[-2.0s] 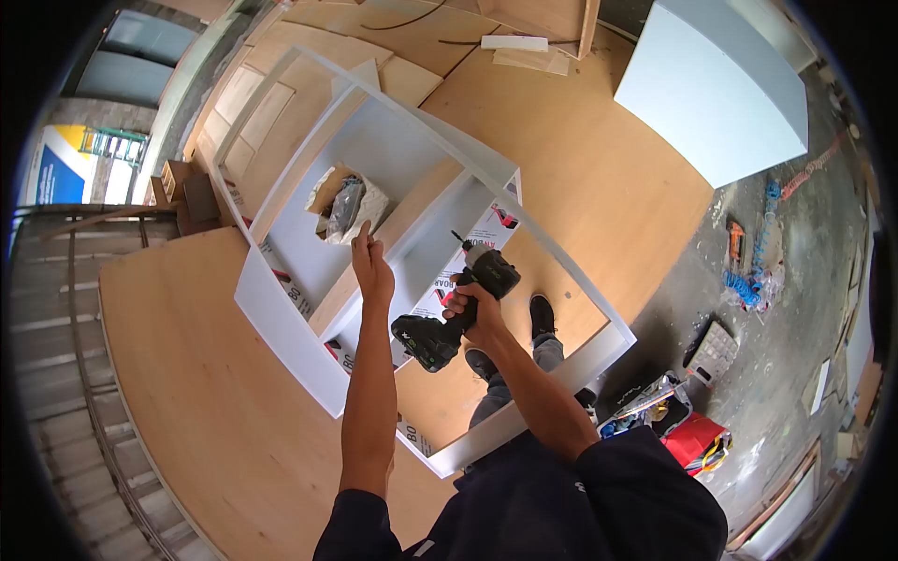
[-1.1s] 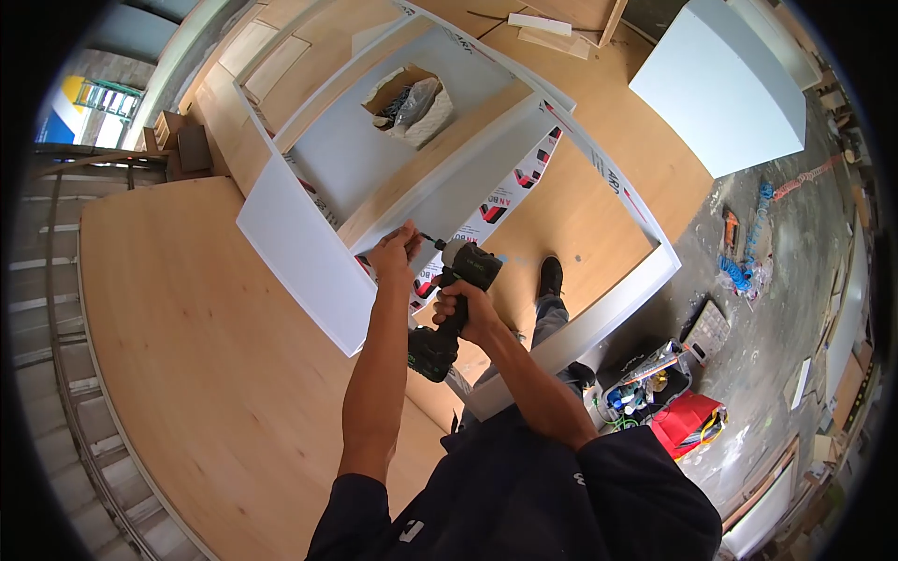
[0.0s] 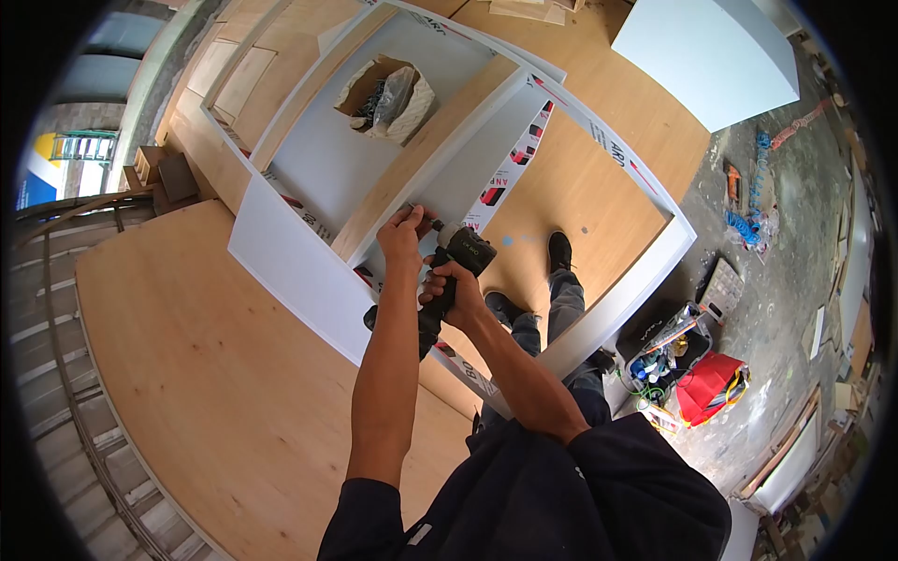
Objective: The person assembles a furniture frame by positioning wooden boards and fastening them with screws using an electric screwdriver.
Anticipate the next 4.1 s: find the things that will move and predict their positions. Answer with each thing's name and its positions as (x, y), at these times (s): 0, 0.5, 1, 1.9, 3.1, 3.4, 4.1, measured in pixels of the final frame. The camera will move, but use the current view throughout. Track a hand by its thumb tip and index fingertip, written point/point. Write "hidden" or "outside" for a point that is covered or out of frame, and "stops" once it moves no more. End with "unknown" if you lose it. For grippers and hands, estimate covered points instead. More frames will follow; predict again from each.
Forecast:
black cordless screwdriver: (445, 283) (444, 286) (437, 287) (433, 282) (427, 274) (427, 275) (522, 275)
white frame with wooden crossbars: (407, 154) (407, 154) (403, 149) (406, 149) (407, 137) (407, 138) (414, 127)
left hand: (420, 207)/(423, 208) (391, 212)/(369, 196) (393, 220)/(371, 185) (394, 220)/(374, 185) (392, 221)/(372, 185) (391, 222)/(371, 185) (416, 214)/(384, 181)
right hand: (438, 269)/(431, 261) (436, 271)/(430, 262) (432, 273)/(431, 268) (427, 267)/(428, 262) (421, 258)/(421, 253) (420, 259)/(419, 253) (514, 265)/(499, 251)

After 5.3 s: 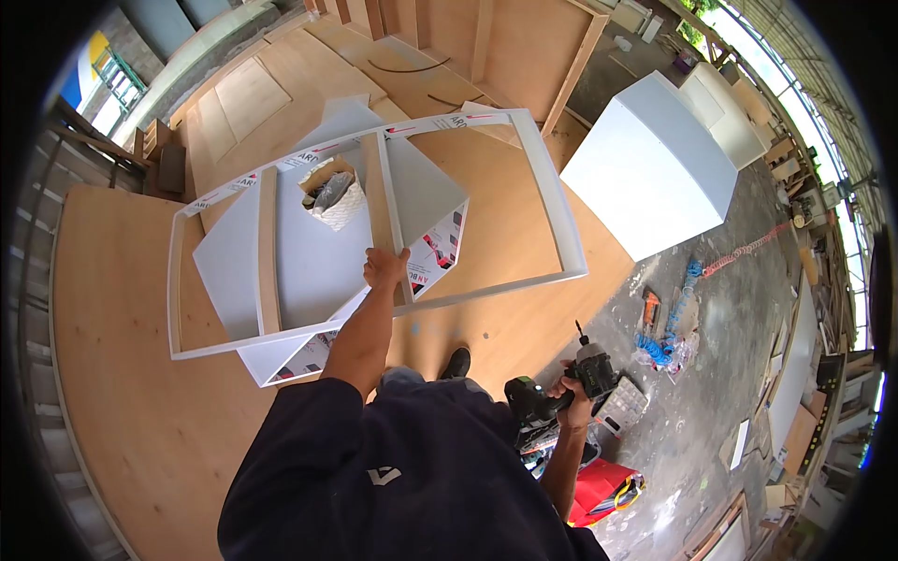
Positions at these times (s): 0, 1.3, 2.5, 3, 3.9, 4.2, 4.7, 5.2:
black cordless screwdriver: (571, 388) (566, 325) (504, 241) (478, 210) (482, 214) (491, 210) (491, 223) (486, 225)
white frame with wooden crossbars: (344, 231) (330, 204) (335, 207) (326, 226) (318, 220) (325, 209) stops
left hand: (408, 250)/(369, 249) (393, 186)/(377, 201) (391, 229)/(376, 226) (335, 319)/(329, 307) (335, 283)/(325, 279) (324, 182)/(325, 175) (330, 184)/(334, 178) (321, 190)/(323, 185)
right hand: (568, 376)/(566, 359) (560, 319)/(561, 306) (494, 229)/(498, 227) (466, 197)/(477, 197) (468, 208)/(472, 201) (478, 201)/(485, 192) (477, 218)/(484, 209) (470, 223)/(479, 210)

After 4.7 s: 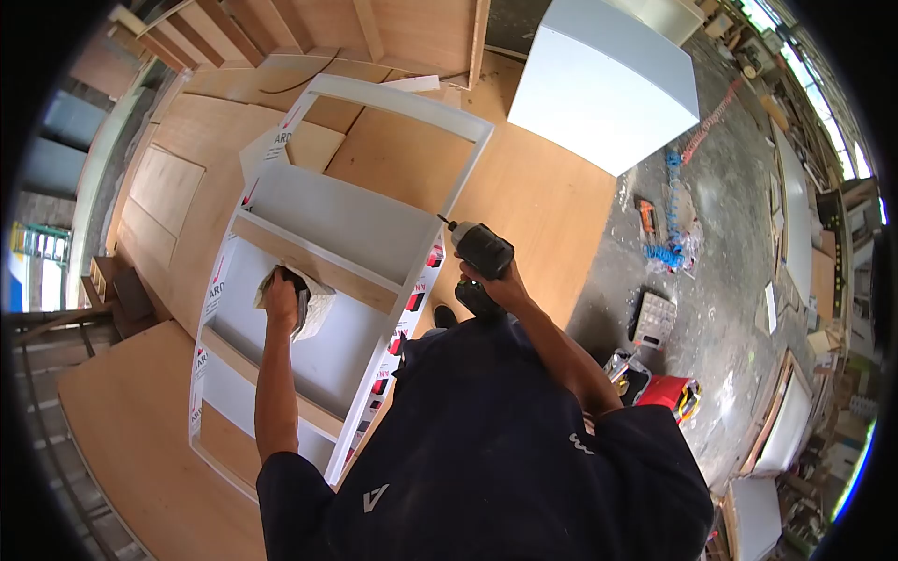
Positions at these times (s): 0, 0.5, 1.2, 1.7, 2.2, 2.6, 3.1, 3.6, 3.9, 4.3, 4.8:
black cordless screwdriver: (481, 262) (477, 267) (546, 197) (553, 195) (547, 180) (542, 185) (539, 183) stops
white frame with wooden crossbars: (302, 302) (302, 302) (302, 302) (302, 302) (302, 302) (302, 302) (302, 302) (302, 302) (302, 302) (290, 287) (292, 285)
small metal screw: hidden hidden hidden (510, 168) (505, 150) (501, 155) (494, 153) stops
left hand: (287, 282)/(288, 270) (282, 291)/(281, 285) (419, 199)/(420, 197) (501, 148)/(504, 151) (498, 141)/(501, 147) (501, 149)/(502, 155) (496, 147)/(498, 156) (498, 145)/(498, 154) (486, 145)/(477, 161) (468, 139)/(463, 144) (472, 138)/(469, 139)
right hand: (464, 264)/(466, 247) (459, 275)/(461, 251) (535, 208)/(529, 197) (547, 206)/(546, 198) (540, 189)/(539, 175) (535, 193)/(532, 174) (531, 192)/(526, 168) (531, 189)/(525, 167) (529, 189)/(524, 169) stops

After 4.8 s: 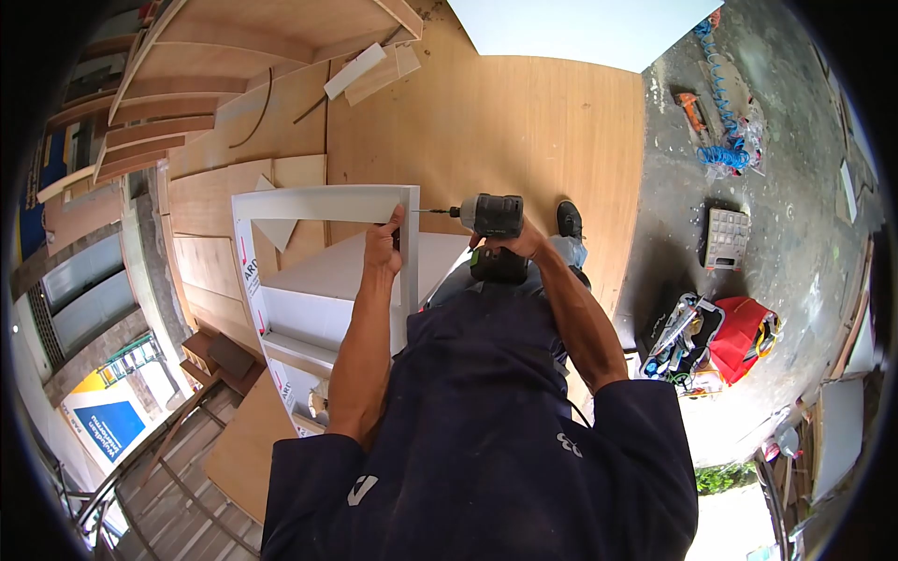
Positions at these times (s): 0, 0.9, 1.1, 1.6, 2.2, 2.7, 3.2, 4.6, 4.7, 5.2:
black cordless screwdriver: (497, 227) (493, 228) (492, 229) (486, 228) (482, 226) (477, 227) (483, 224) (524, 197) (524, 198) (516, 196)
left hand: (398, 206)/(399, 201) (398, 207)/(399, 203) (398, 207)/(400, 203) (400, 208)/(400, 201) (401, 209)/(400, 203) (402, 208)/(401, 203) (394, 207)/(398, 208) (339, 394)/(332, 388) (338, 392)/(331, 388) (330, 393)/(327, 388)
right hand: (490, 248)/(473, 223) (485, 249)/(476, 230) (481, 248)/(475, 231) (477, 248)/(471, 232) (471, 244)/(467, 233) (466, 242)/(460, 229) (478, 242)/(462, 221) (513, 201)/(510, 182) (511, 201)/(509, 182) (504, 204)/(500, 183)

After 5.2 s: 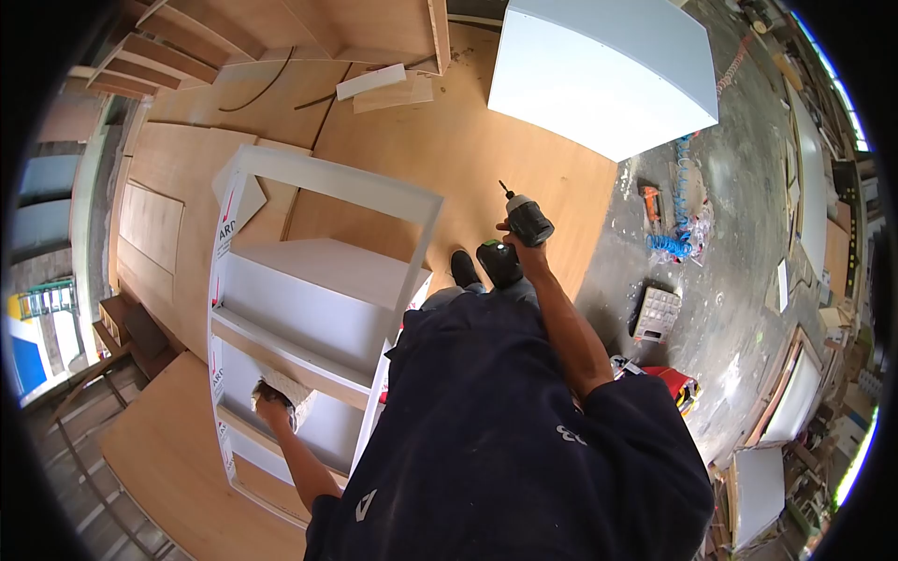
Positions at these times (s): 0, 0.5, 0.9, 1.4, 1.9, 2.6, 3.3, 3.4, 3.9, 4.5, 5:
black cordless screwdriver: (519, 233) (511, 237) (506, 258) (513, 252) (506, 246) (502, 246) (501, 244) (503, 243) (498, 240) (491, 238) (489, 237)
white frame with wooden crossbars: (297, 376) (297, 376) (297, 376) (297, 376) (297, 376) (297, 372) (294, 377) (293, 375) (290, 373) (282, 370) (281, 367)
small metal screw: hidden hidden (450, 223) (459, 216) (449, 209) (452, 207) (452, 207) (454, 206) (448, 204) (440, 202) (439, 201)
left hand: (270, 391)/(267, 384) (279, 357)/(270, 348) (446, 221)/(448, 223) (456, 214)/(460, 217) (453, 210)/(456, 211) (460, 210)/(451, 198) (449, 211)/(449, 208) (449, 211)/(449, 207) (435, 175)/(418, 189) (423, 180)/(406, 192) (421, 182)/(406, 195)
right hand: (506, 237)/(508, 219) (498, 248)/(498, 223) (494, 274)/(493, 247) (505, 265)/(501, 241) (499, 260)/(493, 234) (491, 258)/(489, 233) (486, 254)/(487, 237) (488, 254)/(489, 237) (483, 251)/(485, 236) (480, 250)/(476, 241) (477, 247)/(476, 237)

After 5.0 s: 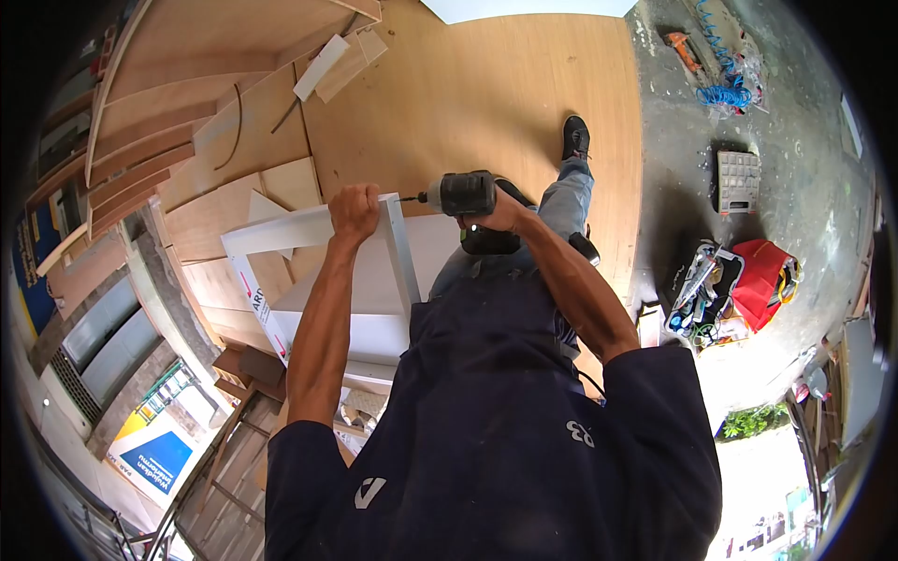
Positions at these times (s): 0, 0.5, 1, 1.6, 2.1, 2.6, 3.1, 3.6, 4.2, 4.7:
black cordless screwdriver: (473, 206) (468, 206) (464, 210) (486, 208) (580, 209) (585, 237) (558, 281) (501, 343) (495, 376) (500, 397)
white frame with wooden crossbars: (351, 390) (354, 391) (356, 392) (356, 395) (346, 389) (378, 415) (378, 408) (381, 408) (380, 411) (379, 401)
left hand: (373, 185)/(370, 202) (373, 185)/(372, 200) (372, 184)/(369, 201) (388, 192)/(384, 198) (404, 232)/(378, 211) (463, 399)/(439, 414) (452, 399)/(441, 406) (455, 402)/(445, 403) (451, 413)/(443, 413) (362, 398)/(355, 392)
right hand: (464, 225)/(458, 214) (458, 226)/(449, 210) (460, 224)/(444, 209) (477, 225)/(458, 205) (562, 214)/(560, 188) (572, 250)/(561, 225) (548, 292)/(536, 270) (492, 350)/(480, 334) (491, 379)/(484, 375) (501, 404)/(495, 398)

